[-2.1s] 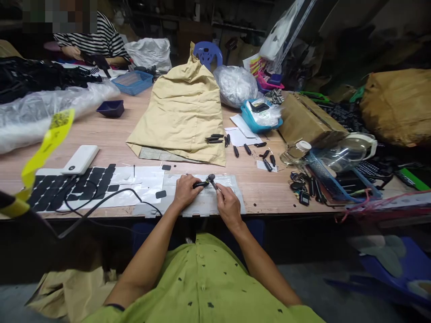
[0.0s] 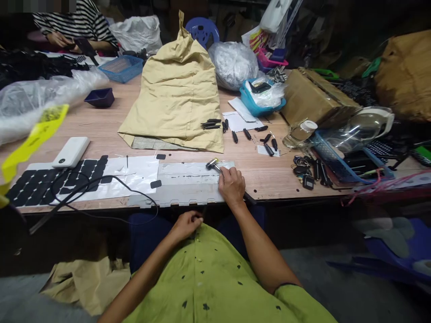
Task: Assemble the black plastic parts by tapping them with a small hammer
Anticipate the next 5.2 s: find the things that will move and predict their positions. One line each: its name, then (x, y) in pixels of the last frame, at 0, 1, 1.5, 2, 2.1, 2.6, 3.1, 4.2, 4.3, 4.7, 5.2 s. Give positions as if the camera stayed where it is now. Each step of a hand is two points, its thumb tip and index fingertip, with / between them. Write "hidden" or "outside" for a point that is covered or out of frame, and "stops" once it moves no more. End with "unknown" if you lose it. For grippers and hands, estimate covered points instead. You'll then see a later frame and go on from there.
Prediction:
black plastic part: (208, 124) (210, 122) (201, 171) (200, 172) (200, 171) (200, 171) (200, 170) hidden hidden hidden hidden
black plastic part: (213, 120) (213, 120) (213, 120) (213, 120) (213, 120) (213, 120) (213, 120) (213, 120) (213, 120) (214, 124) (202, 159)
right hand: (222, 175)/(219, 169) (218, 177)/(217, 172) (219, 173)/(218, 170) (219, 180)/(213, 174) (218, 179)/(213, 173) (215, 179)/(210, 172) (225, 172)/(222, 166) (228, 173)/(226, 169) stops

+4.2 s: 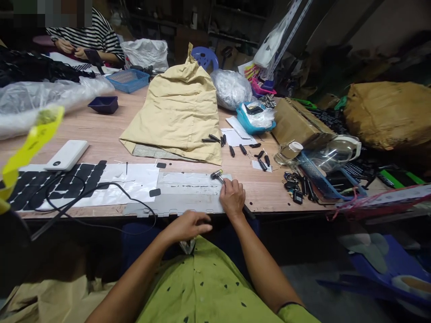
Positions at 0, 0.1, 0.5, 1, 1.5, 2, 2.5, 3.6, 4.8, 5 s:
small hammer: (223, 181) (221, 181) (219, 182) (219, 183) (220, 181) (213, 183) (222, 177) (220, 181) stops
black plastic part: (214, 137) (214, 137) (212, 139) (201, 170) (199, 180) (200, 180) (200, 176) hidden hidden hidden
black plastic part: (209, 141) (209, 141) (209, 141) (209, 141) (209, 141) (209, 141) (209, 141) (209, 141) (207, 161) (200, 180)
left hand: (209, 224)/(210, 222) (213, 192)/(213, 192) (206, 142)/(208, 141) (201, 171)/(201, 168) (198, 183)/(200, 180) (200, 183)/(201, 181) (199, 178)/(201, 179) (191, 230)/(191, 229) (203, 165)/(202, 161) (196, 183)/(197, 181)
right hand: (224, 186)/(223, 181) (224, 186)/(222, 181) (222, 187)/(220, 182) (222, 186)/(220, 181) (223, 187)/(218, 181) (216, 189)/(210, 183) (224, 184)/(220, 178) (223, 186)/(220, 180) stops

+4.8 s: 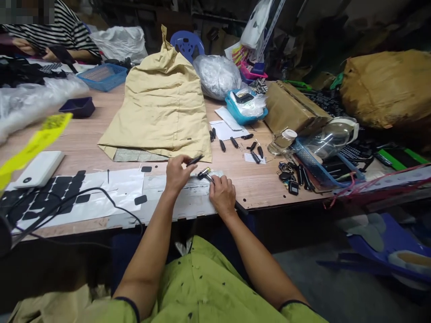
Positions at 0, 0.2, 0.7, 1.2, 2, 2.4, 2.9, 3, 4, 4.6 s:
small hammer: (210, 179) (212, 178) (204, 180) (198, 184) (212, 180) stops
black plastic part: (195, 161) (190, 180) (192, 180) (190, 181) (178, 173) (189, 210) hidden hidden hidden hidden
black plastic part: (222, 145) (222, 145) (222, 145) (222, 145) (222, 145) (222, 145) (222, 145) (222, 145) (196, 160) (191, 179)
left hand: (194, 163)/(192, 159) (189, 182)/(189, 180) (192, 183)/(192, 180) (192, 184)/(190, 175) (174, 169)/(183, 177) (190, 212)/(191, 211) (197, 235)/(197, 236) (208, 230)/(207, 234) (198, 165)/(196, 165) (192, 181)/(193, 178)
right hand: (212, 183)/(211, 178) (213, 182)/(212, 176) (207, 185)/(201, 176) (203, 187)/(197, 179) (215, 185)/(212, 178) (213, 185)/(210, 177) (212, 186)/(209, 179) (212, 187)/(209, 179) (211, 186)/(209, 179) (213, 185)/(206, 176)

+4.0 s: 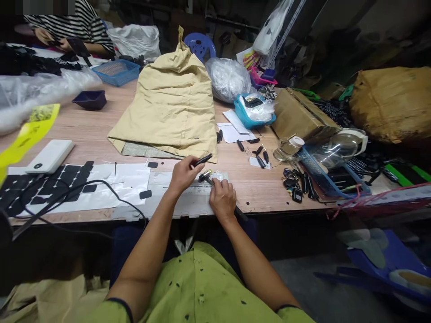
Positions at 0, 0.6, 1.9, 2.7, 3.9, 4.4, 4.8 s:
small hammer: (211, 182) (213, 181) (224, 176) (222, 175) (218, 179) (218, 182) (221, 179)
black plastic part: (202, 160) (195, 178) (194, 171) (191, 173) hidden hidden hidden
black plastic part: (218, 137) (218, 137) (218, 137) (218, 137) (218, 137) (211, 150) (205, 160)
black plastic part: (221, 135) (221, 135) (221, 135) (221, 135) (221, 135) (224, 148) (227, 159)
left hand: (203, 165)/(201, 164) (195, 180)/(196, 177) (188, 172)/(191, 181) (186, 174)/(184, 184) (223, 145)/(222, 142) (224, 144)/(225, 139) (222, 164)/(228, 162)
right hand: (214, 187)/(213, 180) (216, 185)/(210, 177) (226, 181)/(223, 175) (224, 181)/(221, 175) (220, 184)/(218, 177) stops

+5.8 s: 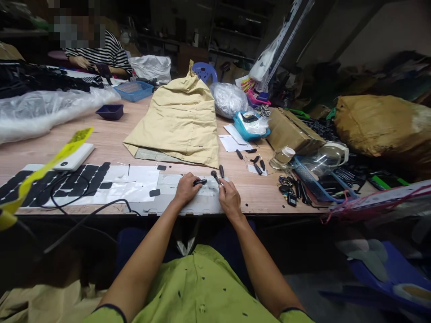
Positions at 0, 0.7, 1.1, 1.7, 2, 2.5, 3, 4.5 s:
small hammer: (218, 181) (213, 184) (218, 184) (218, 186) (217, 187) (217, 187) (219, 190) (212, 187)
black plastic part: (200, 182) (202, 182) (202, 181) (193, 175) (196, 187) hidden hidden hidden
black plastic part: (222, 170) (222, 170) (222, 170) (222, 170) (222, 170) (222, 170) (224, 169) (198, 185)
left hand: (199, 184)/(202, 182) (201, 185)/(203, 184) (201, 183)/(202, 184) (188, 171)/(193, 180) (193, 187)/(197, 191) (184, 231)/(186, 230) (227, 169)/(221, 172) (198, 186)/(198, 183)
right hand: (222, 186)/(217, 180) (215, 190)/(210, 183) (220, 189)/(216, 182) (221, 191)/(218, 185) (220, 191)/(218, 185) (220, 191)/(218, 186) (218, 192)/(215, 187) (215, 191)/(209, 183)

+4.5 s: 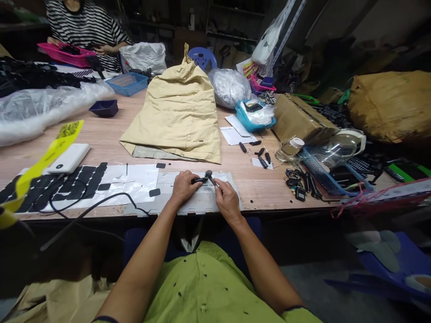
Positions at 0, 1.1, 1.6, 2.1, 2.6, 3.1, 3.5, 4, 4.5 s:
small hammer: (213, 182) (221, 177) (220, 179) (219, 182) (219, 184) (219, 179) (223, 177) (216, 182) (220, 179)
black plastic part: (199, 180) (202, 200) hidden hidden hidden hidden hidden hidden hidden
black plastic part: (242, 147) (242, 147) (242, 147) (242, 147) (238, 150) (204, 178) stops
left hand: (199, 182)/(200, 179) (198, 198)/(197, 211) (192, 230)/(192, 229) (239, 152)/(245, 149) (237, 154)/(237, 154) (204, 182)/(205, 178) (203, 181)/(205, 179) (204, 180)/(207, 179) (204, 181)/(205, 167)
right hand: (217, 186)/(210, 179) (224, 183)/(222, 177) (223, 183)/(221, 177) (221, 187)/(219, 180) (221, 187)/(219, 181) (221, 183)/(220, 178) (226, 182)/(221, 176) (221, 187)/(215, 181) (223, 184)/(218, 177)

